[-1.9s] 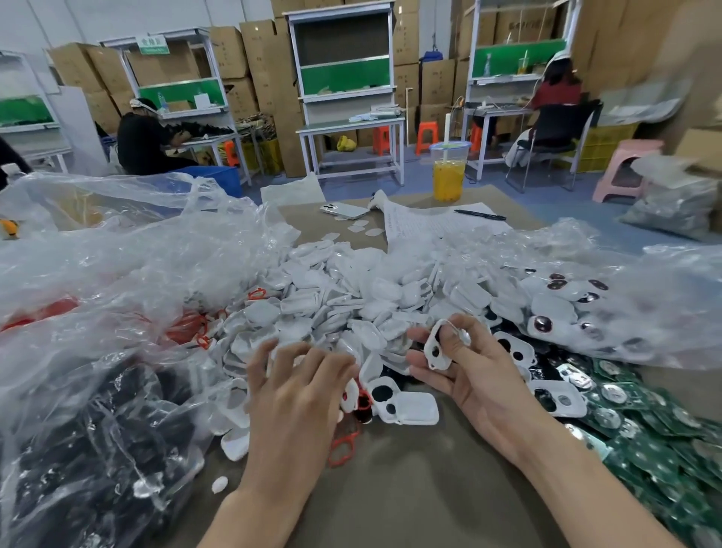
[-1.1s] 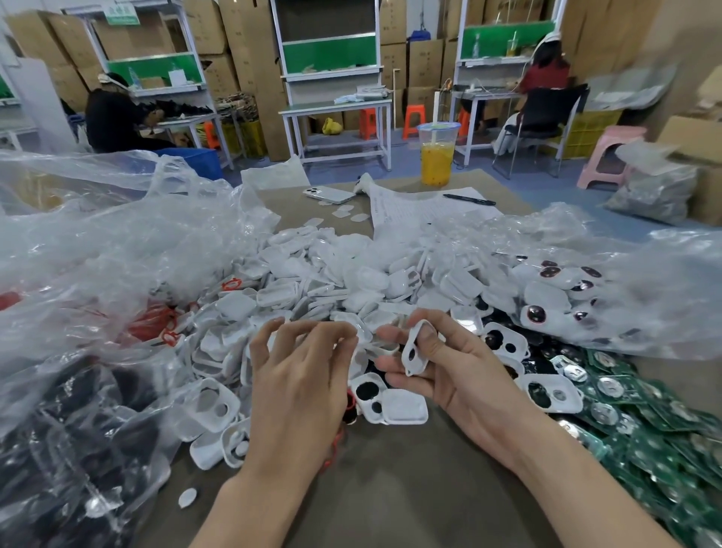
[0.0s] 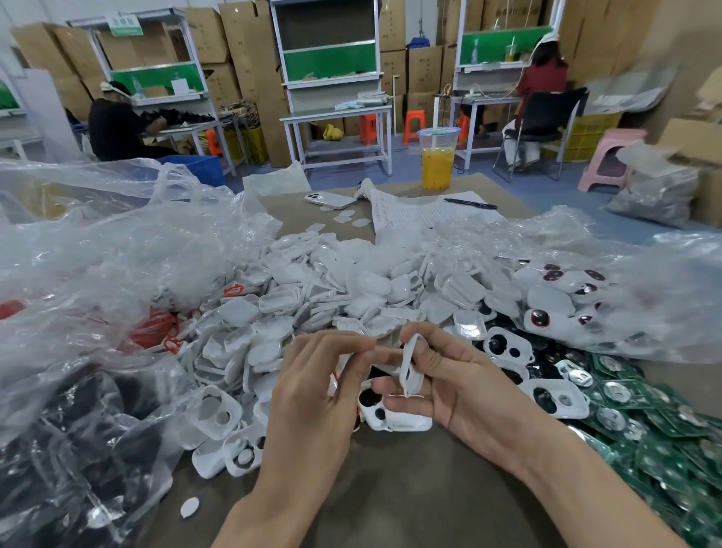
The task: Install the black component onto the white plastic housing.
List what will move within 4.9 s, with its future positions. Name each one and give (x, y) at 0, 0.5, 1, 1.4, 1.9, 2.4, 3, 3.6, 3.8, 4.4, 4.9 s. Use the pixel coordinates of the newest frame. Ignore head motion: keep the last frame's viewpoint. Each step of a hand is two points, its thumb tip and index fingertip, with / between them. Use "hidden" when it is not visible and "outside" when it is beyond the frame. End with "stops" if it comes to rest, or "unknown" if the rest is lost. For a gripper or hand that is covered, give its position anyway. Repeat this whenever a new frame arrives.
white plastic housing: (412, 364) (410, 368) (415, 363) (413, 365) (411, 365) (411, 367) (411, 366) (418, 357) (414, 361) (415, 346) (396, 354)
left hand: (372, 352)/(377, 349) (371, 351)/(375, 353) (374, 357)/(376, 358) (373, 356)/(371, 359) (366, 359)/(364, 365) (371, 361)/(365, 359) (375, 357)/(378, 355) (364, 343)/(374, 335) (363, 349)/(372, 339) (400, 361)/(402, 353) (390, 357)/(388, 357)
right hand: (404, 342)/(390, 338) (402, 346)/(387, 343) (410, 343)/(394, 337) (409, 342)/(393, 336) (406, 344)/(390, 340) (407, 345)/(386, 340) (409, 345)/(390, 340) (414, 334)/(394, 327) (411, 338)/(390, 332) (417, 331)/(409, 320) (399, 344)/(396, 334)

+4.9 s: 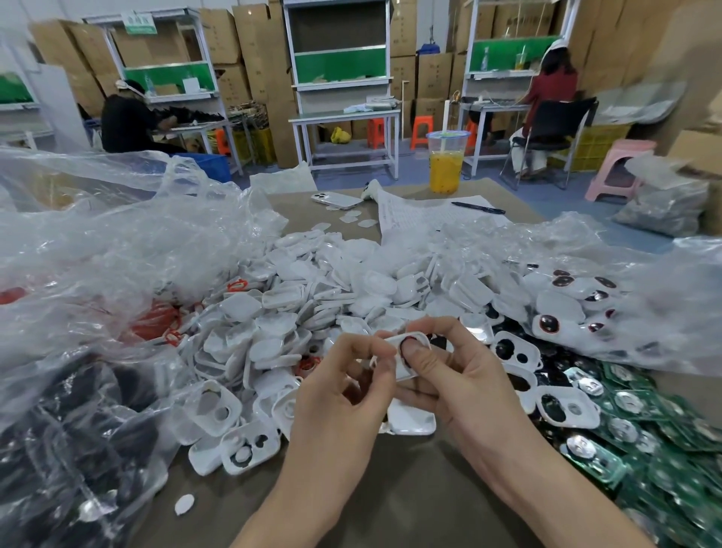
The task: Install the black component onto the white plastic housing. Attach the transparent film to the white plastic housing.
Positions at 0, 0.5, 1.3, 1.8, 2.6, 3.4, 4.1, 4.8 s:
white plastic housing: (403, 354) (393, 359) (410, 433) (409, 472) (414, 479) stops
black oval component: hidden (404, 352) (419, 436) (422, 454) (426, 480) stops
left hand: (396, 356)/(394, 356) (381, 362)/(384, 321) (394, 424)/(413, 405) (410, 466)/(418, 454) (334, 420)/(363, 417) (336, 423)/(363, 420) (296, 332)/(296, 313) (337, 315)/(348, 302)
right hand: (406, 343)/(403, 332) (399, 349)/(398, 340) (415, 418)/(415, 411) (413, 457)/(415, 451) (492, 432)/(495, 384) (516, 436)/(514, 395) (413, 326)/(406, 292) (392, 311)/(390, 317)

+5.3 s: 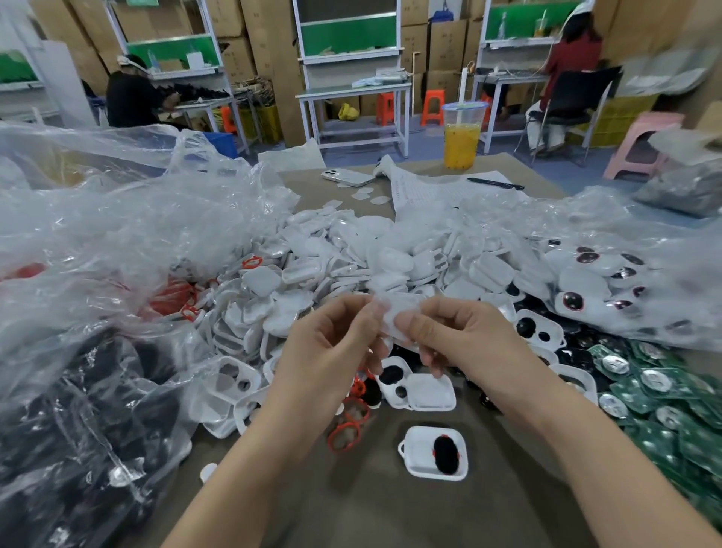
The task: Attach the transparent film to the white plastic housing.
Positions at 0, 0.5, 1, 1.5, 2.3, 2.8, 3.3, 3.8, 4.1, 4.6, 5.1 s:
translucent plastic film: (397, 314) (402, 306) (396, 302) (400, 303) (398, 311) (395, 309) (406, 323) (401, 313) (404, 316) (464, 279) (469, 284)
left hand: (382, 300)/(392, 315) (384, 300)/(387, 331) (379, 301)/(387, 322) (375, 303)/(389, 318) (383, 310)/(394, 331) (383, 307)/(391, 326) (385, 327)/(394, 331) (392, 312)/(389, 291) (393, 319)/(398, 298) (338, 197)/(336, 183) (402, 237)/(398, 238)
right hand: (397, 316)/(400, 334) (441, 266)/(425, 313) (414, 298)/(398, 299) (424, 298)/(411, 304) (407, 311)/(390, 322) (408, 309)/(398, 325) (417, 311)/(401, 302) (418, 309)/(406, 290) (412, 309)/(401, 291) (469, 281)/(454, 263) (476, 284)/(459, 272)

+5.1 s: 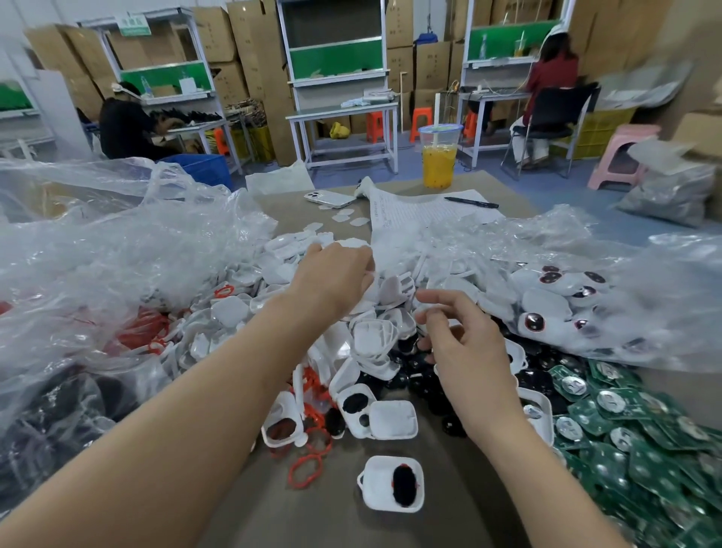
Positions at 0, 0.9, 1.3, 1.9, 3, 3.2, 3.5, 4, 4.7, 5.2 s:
translucent plastic film: (426, 311) (368, 327) (363, 334) (365, 333) (390, 472) (399, 481) (399, 483) (398, 479) stops
left hand: (368, 263)/(366, 263) (352, 327)/(349, 303) (346, 330)/(348, 309) (355, 330)/(362, 333) (372, 461)/(379, 473) (379, 472)/(380, 487) (379, 480)/(380, 491) (382, 485)/(380, 496) (368, 489)/(398, 501) (341, 474)/(374, 491)
right hand: (434, 309)/(415, 299) (385, 318)/(375, 319) (370, 334)/(359, 324) (370, 334)/(358, 325) (434, 455)/(425, 412) (426, 513)/(403, 411) (409, 526)/(388, 421) (416, 515)/(387, 421) (413, 511)/(405, 499) (415, 515)/(406, 497)

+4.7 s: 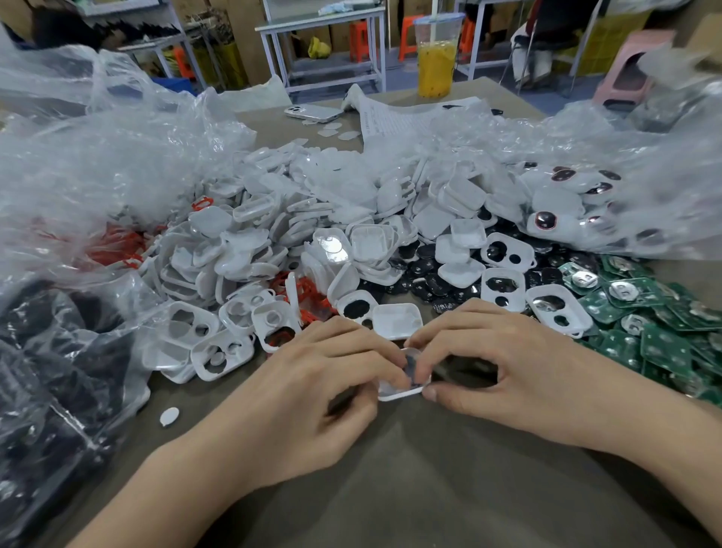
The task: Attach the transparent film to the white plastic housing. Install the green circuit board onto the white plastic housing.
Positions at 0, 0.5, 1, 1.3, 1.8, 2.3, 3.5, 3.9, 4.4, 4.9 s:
left hand: (374, 382)/(406, 391) (346, 367)/(381, 382) (354, 364)/(381, 378) (353, 367)/(380, 385) (357, 360)/(387, 380) (354, 355)/(378, 376) (323, 311)/(349, 322) (318, 301)/(335, 312) (281, 287)/(308, 286) (249, 277)/(232, 247)
right hand: (422, 397)/(412, 388) (425, 400)/(413, 387) (425, 398)/(417, 388) (425, 398)/(416, 389) (421, 398)/(406, 382) (418, 397)/(405, 383) (431, 331)/(415, 317) (463, 303)/(463, 278) (481, 286)/(484, 281) (475, 274)/(477, 268)

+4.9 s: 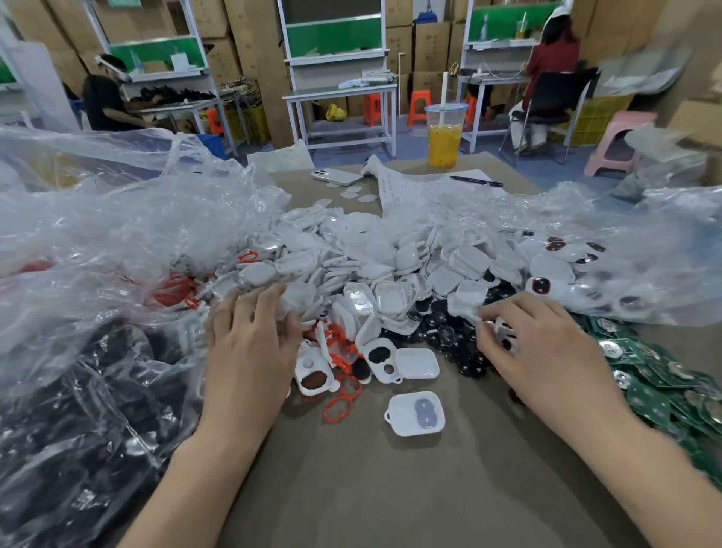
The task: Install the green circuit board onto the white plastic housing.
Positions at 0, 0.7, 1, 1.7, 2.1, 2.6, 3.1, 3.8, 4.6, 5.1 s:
green circuit board: hidden hidden hidden hidden hidden hidden (448, 352) (391, 319) (395, 332) (398, 332)
left hand: (289, 323)/(275, 297) (344, 333)/(345, 301) (343, 338)/(344, 312) (338, 329)/(339, 307) (335, 335)/(339, 308) (334, 325)/(340, 303) (449, 372)/(451, 336) (368, 316)/(376, 314) (377, 323)/(375, 330) (393, 349)/(390, 331)
right hand: (481, 329)/(483, 325) (431, 325)/(437, 320) (430, 321)/(438, 320) (535, 304)/(533, 300) (528, 316)/(522, 299) (496, 276)/(492, 276) (443, 279)/(426, 285) (399, 325)/(396, 313) (398, 339)/(391, 327) (403, 323)/(392, 323)

